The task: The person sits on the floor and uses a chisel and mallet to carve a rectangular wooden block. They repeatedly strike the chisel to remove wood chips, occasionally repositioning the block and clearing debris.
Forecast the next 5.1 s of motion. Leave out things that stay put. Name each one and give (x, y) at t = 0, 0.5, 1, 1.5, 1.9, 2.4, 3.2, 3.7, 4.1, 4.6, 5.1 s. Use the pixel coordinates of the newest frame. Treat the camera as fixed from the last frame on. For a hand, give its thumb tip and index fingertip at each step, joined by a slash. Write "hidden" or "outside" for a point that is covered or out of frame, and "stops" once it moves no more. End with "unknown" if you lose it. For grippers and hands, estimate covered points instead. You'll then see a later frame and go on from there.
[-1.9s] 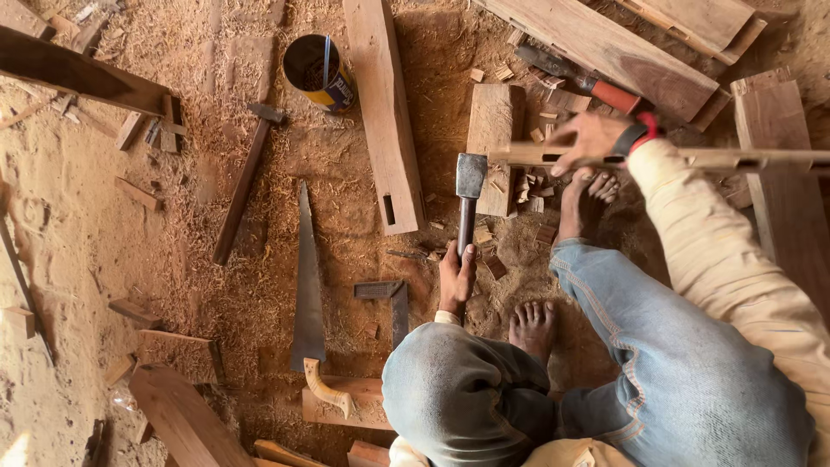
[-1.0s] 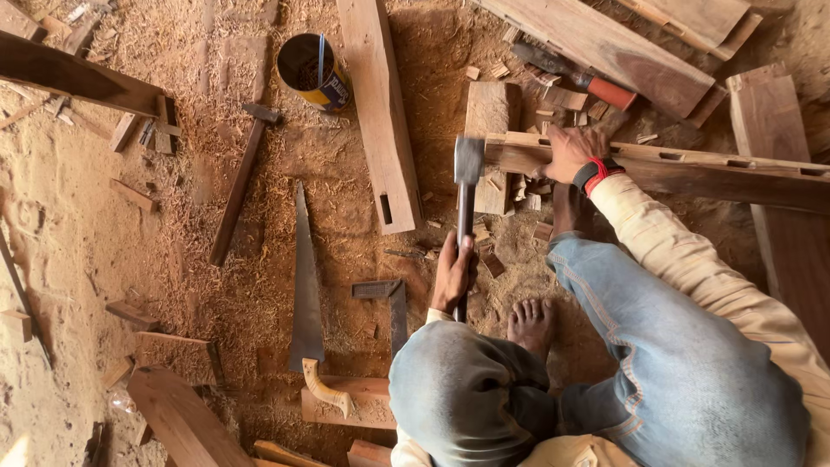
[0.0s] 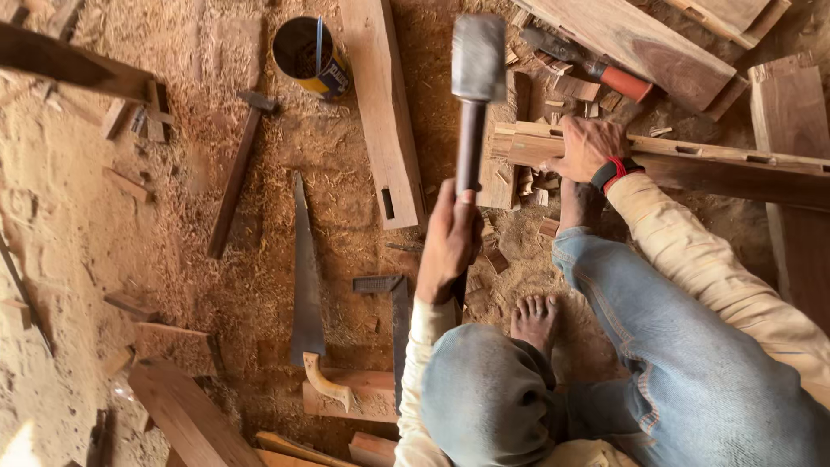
steel adze hammer with dark handle: (473, 114) (476, 103) (465, 94) (456, 95) (472, 86) (463, 84) (482, 137) (491, 137) (460, 77) (439, 66) (452, 96)
left hand: (467, 195)/(481, 194) (468, 194)/(482, 187) (457, 191)/(471, 182) (455, 192)/(469, 190) (459, 184)/(474, 183) (454, 185)/(469, 182) (479, 188)/(490, 188) (477, 187)/(488, 191) (453, 186)/(469, 179) (435, 184)/(451, 183) (446, 190)/(460, 191)

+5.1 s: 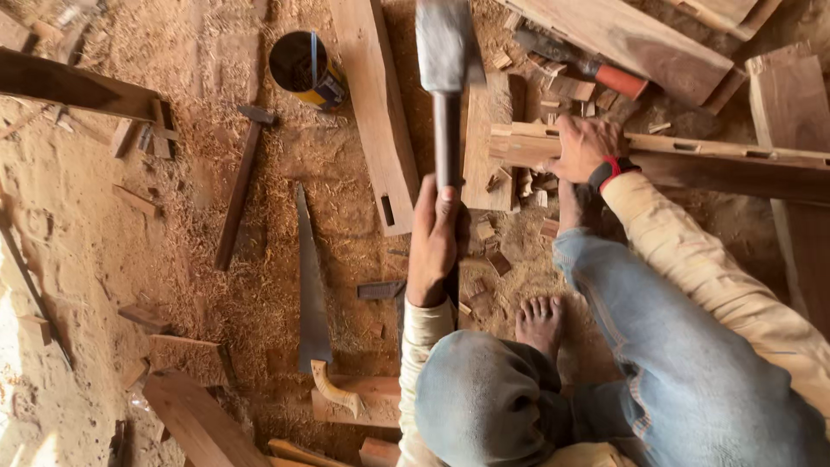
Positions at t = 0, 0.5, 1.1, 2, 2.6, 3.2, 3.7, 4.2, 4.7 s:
steel adze hammer with dark handle: (446, 104) (462, 115) (435, 143) (485, 154) (480, 225) (492, 226) stops
long wooden plank with mortise slots along its edge: (681, 161) (679, 158) (687, 161) (686, 157) (675, 151) (802, 92) (702, 134) (685, 159) (691, 165)
left hand: (444, 196)/(459, 197) (459, 199)/(469, 195) (448, 208)/(460, 213) (477, 205)/(488, 207) (473, 269)/(459, 257) (590, 339)/(580, 316) (587, 326)/(576, 303) (532, 299)/(520, 279) (508, 264)/(502, 257)
right hand: (548, 165)/(564, 129) (546, 162)/(561, 127) (536, 164)/(553, 117) (539, 160)/(554, 123) (714, 171)/(745, 165) outside (619, 140)/(620, 96) (605, 155)/(598, 129) (600, 122)/(599, 97)

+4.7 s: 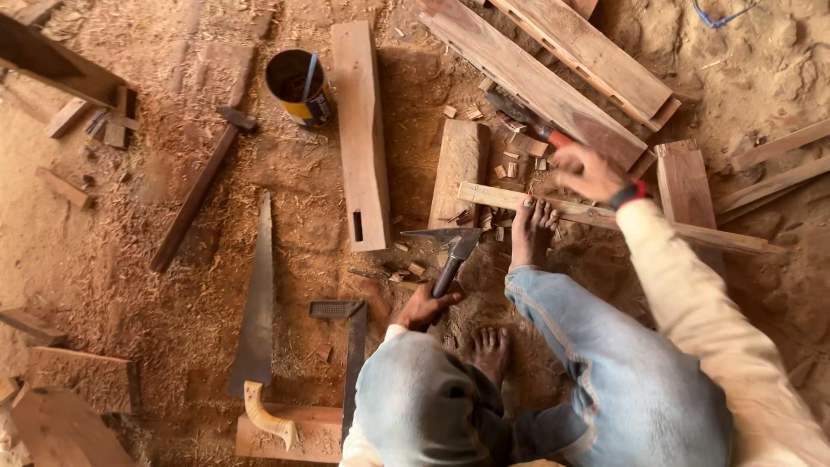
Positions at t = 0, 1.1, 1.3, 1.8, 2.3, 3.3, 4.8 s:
steel adze hammer with dark handle: (454, 259) (363, 219) (354, 226) (371, 235) (380, 225) (133, 224) (233, 252)
chisel with orange-red handle: (545, 132) (560, 118) (507, 148) (490, 158) (474, 164) (457, 183) (448, 189)
left hand: (466, 295)/(459, 290) (415, 231)/(413, 204) (395, 238)/(397, 201) (421, 238)/(421, 214) (432, 227)/(440, 214) (315, 239)/(307, 241) (348, 205)/(335, 192)
right hand: (551, 180)/(551, 160) (581, 86)/(588, 86) (497, 127)/(505, 125) (470, 141)/(486, 153) (445, 167)/(464, 170) (429, 199)/(446, 193) (426, 205)/(443, 198)

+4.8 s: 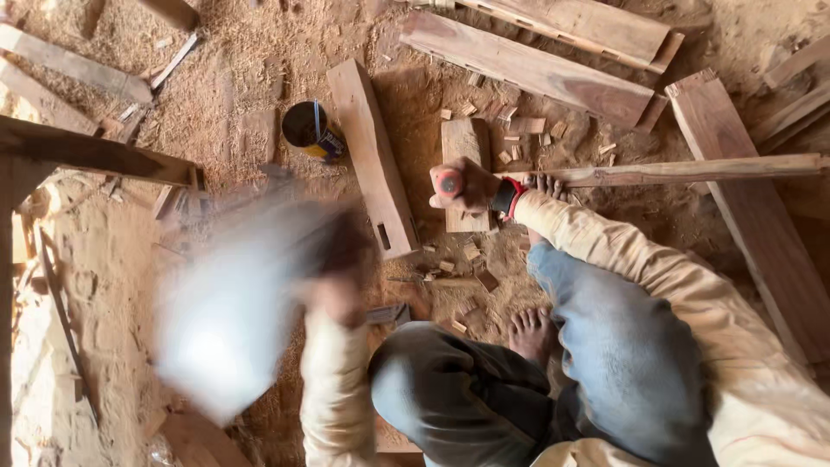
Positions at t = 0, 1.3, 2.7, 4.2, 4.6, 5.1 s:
steel adze hammer with dark handle: (266, 279) (369, 242) (390, 235) (388, 240) (363, 230) (409, 184)
chisel with orange-red handle: (454, 184) (439, 192) (483, 135) (475, 141) (468, 166) (476, 170)
left hand: (351, 221)/(338, 212) (421, 214)/(416, 214) (436, 220)/(437, 215) (437, 223)/(437, 220) (418, 224)/(410, 211) (435, 216)/(415, 192)
right hand: (437, 204)/(453, 194) (432, 202)/(440, 200) (459, 114)/(473, 122) (449, 137)/(462, 138) (443, 176)/(456, 174) (449, 186)/(453, 179)

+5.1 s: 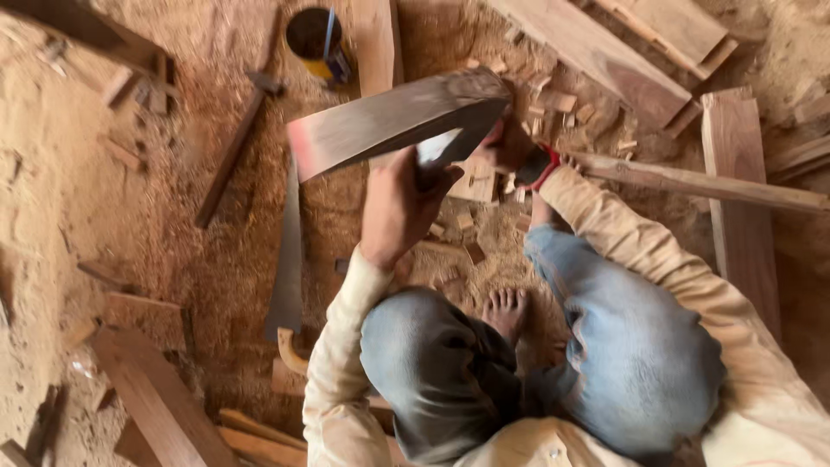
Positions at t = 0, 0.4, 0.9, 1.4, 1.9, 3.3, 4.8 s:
steel adze hammer with dark handle: (434, 130) (437, 144) (343, 143) (184, 89) (411, 132) (374, 198) (194, 147)
chisel with orange-red handle: (493, 134) (489, 133) (484, 133) (486, 132) (487, 137) (506, 94) (476, 129)
left hand: (454, 173)/(439, 141) (444, 172)/(425, 161) (398, 141)/(398, 131) (373, 133)/(367, 152) (436, 169)/(435, 154) (434, 163)/(422, 173) (369, 157)/(361, 129)
right hand: (460, 144)/(466, 137) (457, 151)/(468, 137) (453, 146)/(466, 139) (457, 144)/(465, 138) (459, 161)/(475, 155) (482, 72)/(501, 79) (448, 142)/(464, 131)

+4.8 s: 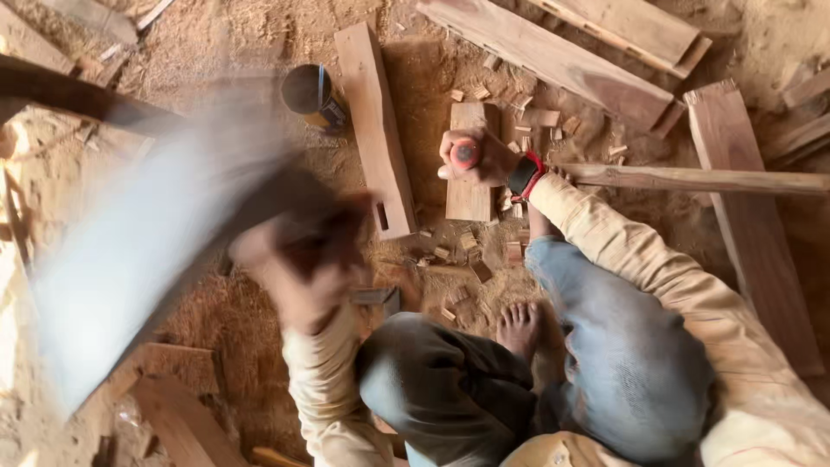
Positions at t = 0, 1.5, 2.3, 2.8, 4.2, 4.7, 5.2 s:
steel adze hammer with dark handle: (201, 221) (372, 237) (371, 237) (371, 238) (426, 147) (431, 139) (442, 144)
chisel with orange-red handle: (467, 157) (487, 116) (481, 116) (472, 124) hidden (481, 150) (483, 157)
left hand: (355, 207)/(346, 183) (430, 199)/(420, 205) (427, 201)/(418, 202) (429, 200)/(418, 206) (433, 183)/(417, 144) (432, 173)/(423, 148) (437, 172)/(426, 157)
right hand: (442, 173)/(456, 160) (458, 94)/(471, 108) (454, 100)/(469, 109) (441, 118)/(459, 124) (458, 153)/(460, 139) (455, 163)/(466, 156) (456, 170)/(466, 155)

